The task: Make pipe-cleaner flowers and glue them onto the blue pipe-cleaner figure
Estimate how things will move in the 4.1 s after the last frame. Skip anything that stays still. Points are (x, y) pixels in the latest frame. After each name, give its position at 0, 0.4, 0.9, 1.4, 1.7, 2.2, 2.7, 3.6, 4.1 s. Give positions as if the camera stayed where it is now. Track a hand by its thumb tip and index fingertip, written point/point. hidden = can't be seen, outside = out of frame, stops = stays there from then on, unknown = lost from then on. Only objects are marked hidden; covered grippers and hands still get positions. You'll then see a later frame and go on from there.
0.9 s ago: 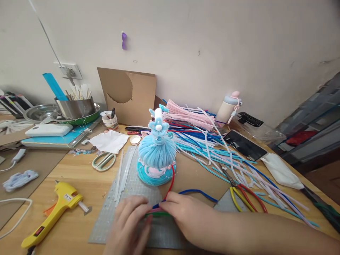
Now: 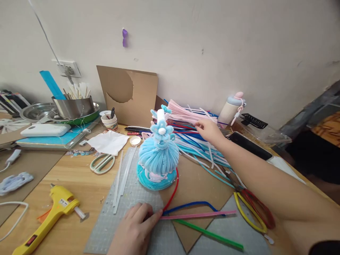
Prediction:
bunch of multicolored pipe cleaners: (178, 216) (177, 216) (177, 216) (177, 216) (176, 216) (167, 216) (168, 215) (175, 218) (169, 221)
light pink pipe cleaner: hidden hidden hidden (189, 113) (207, 101) (176, 214) (208, 191) (191, 205) (188, 210)
lavender pipe cleaner: hidden hidden hidden hidden hidden hidden hidden (205, 88) (183, 243)
left hand: (149, 220)/(163, 211) (148, 220)/(164, 211) (150, 219)/(164, 211) (149, 219)/(164, 211) (148, 220)/(164, 211) (150, 220)/(152, 213) (149, 223)/(163, 211) (155, 217)/(162, 213) (154, 226)/(163, 210)
right hand: (196, 128)/(192, 128) (190, 116)/(189, 115) (190, 116)/(188, 116) (190, 115)/(190, 116) (213, 91)/(210, 89) (190, 216)/(186, 216) (185, 219)/(182, 217) (212, 75)/(205, 70) outside

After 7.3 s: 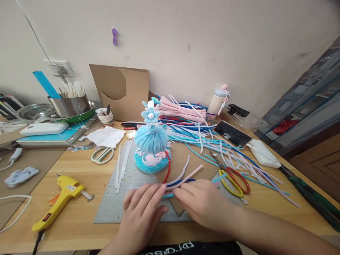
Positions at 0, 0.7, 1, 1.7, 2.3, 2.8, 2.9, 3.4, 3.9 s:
light pink pipe cleaner: (186, 178) (183, 180) (185, 183) (185, 183) (206, 174) (207, 173) (207, 173) (206, 175) (202, 174)
lavender pipe cleaner: (178, 178) (178, 178) (177, 177) (177, 179) (186, 165) (188, 164) stops
turquoise pipe cleaner: (173, 196) (178, 186) (179, 191) (175, 190) (167, 191) (171, 191) (172, 192) (170, 192) hidden
pale blue-white pipe cleaner: hidden hidden (185, 139) (210, 180) (164, 184) (169, 184) (170, 184) (169, 184) hidden
left hand: (158, 202)/(165, 191) (154, 195)/(162, 182) (150, 199)/(168, 188) (145, 192)/(150, 180) (143, 193)/(153, 187) (158, 199)/(168, 186) (157, 198)/(168, 186) (160, 194)/(165, 190) (160, 191)/(165, 193)
right hand: (200, 176)/(195, 172) (202, 146)/(202, 146) (185, 142)/(184, 140) (212, 156)/(213, 152) (180, 183)/(179, 186) (179, 184)/(179, 187) (180, 186)/(177, 186) (183, 188)/(174, 186) (172, 192)/(165, 188)

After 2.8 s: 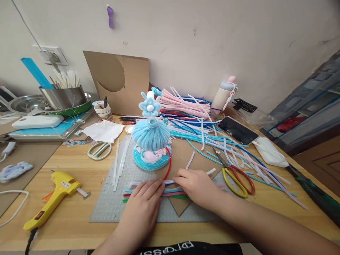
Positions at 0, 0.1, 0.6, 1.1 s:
left hand: (157, 198)/(168, 185) (156, 197)/(167, 185) (159, 193)/(164, 188) (159, 190)/(165, 191)
right hand: (180, 183)/(179, 185) (181, 184)/(177, 184) (184, 187)/(174, 184) (172, 191)/(165, 187)

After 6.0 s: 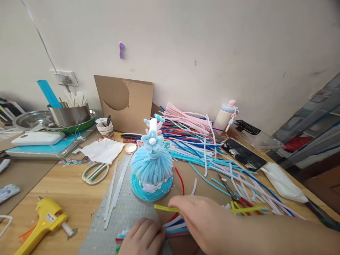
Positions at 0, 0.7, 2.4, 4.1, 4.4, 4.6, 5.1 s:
bunch of multicolored pipe cleaners: (171, 227) (174, 230) (173, 226) hidden (176, 221) (175, 224) (164, 234)
lavender pipe cleaner: (194, 188) (181, 217) (192, 202) hidden (195, 197) (196, 196) (197, 199)
turquoise pipe cleaner: (175, 231) (178, 231) (178, 226) hidden (180, 224) (180, 224) hidden
yellow pipe cleaner: (173, 209) (181, 205) (189, 210) hidden (191, 208) (190, 208) (221, 207)
pink pipe cleaner: hidden hidden (186, 205) hidden (184, 208) (184, 208) (203, 208)
magenta pipe cleaner: hidden hidden hidden (174, 109) (220, 81) (219, 108) (213, 217)
left hand: (161, 239)/(168, 231) (153, 236)/(165, 231) (144, 239)/(165, 219) unknown
right hand: (189, 217)/(173, 213) (188, 203)/(182, 210) (208, 188)/(208, 191) (175, 112)/(173, 113) (224, 72)/(205, 71) unknown

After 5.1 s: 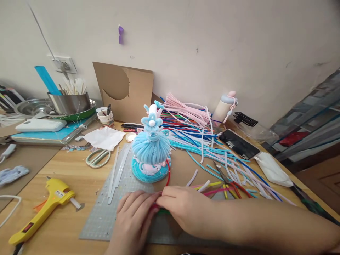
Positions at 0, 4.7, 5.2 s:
right hand: (171, 209)/(159, 209) (182, 109)/(178, 111) (177, 113)/(177, 114)

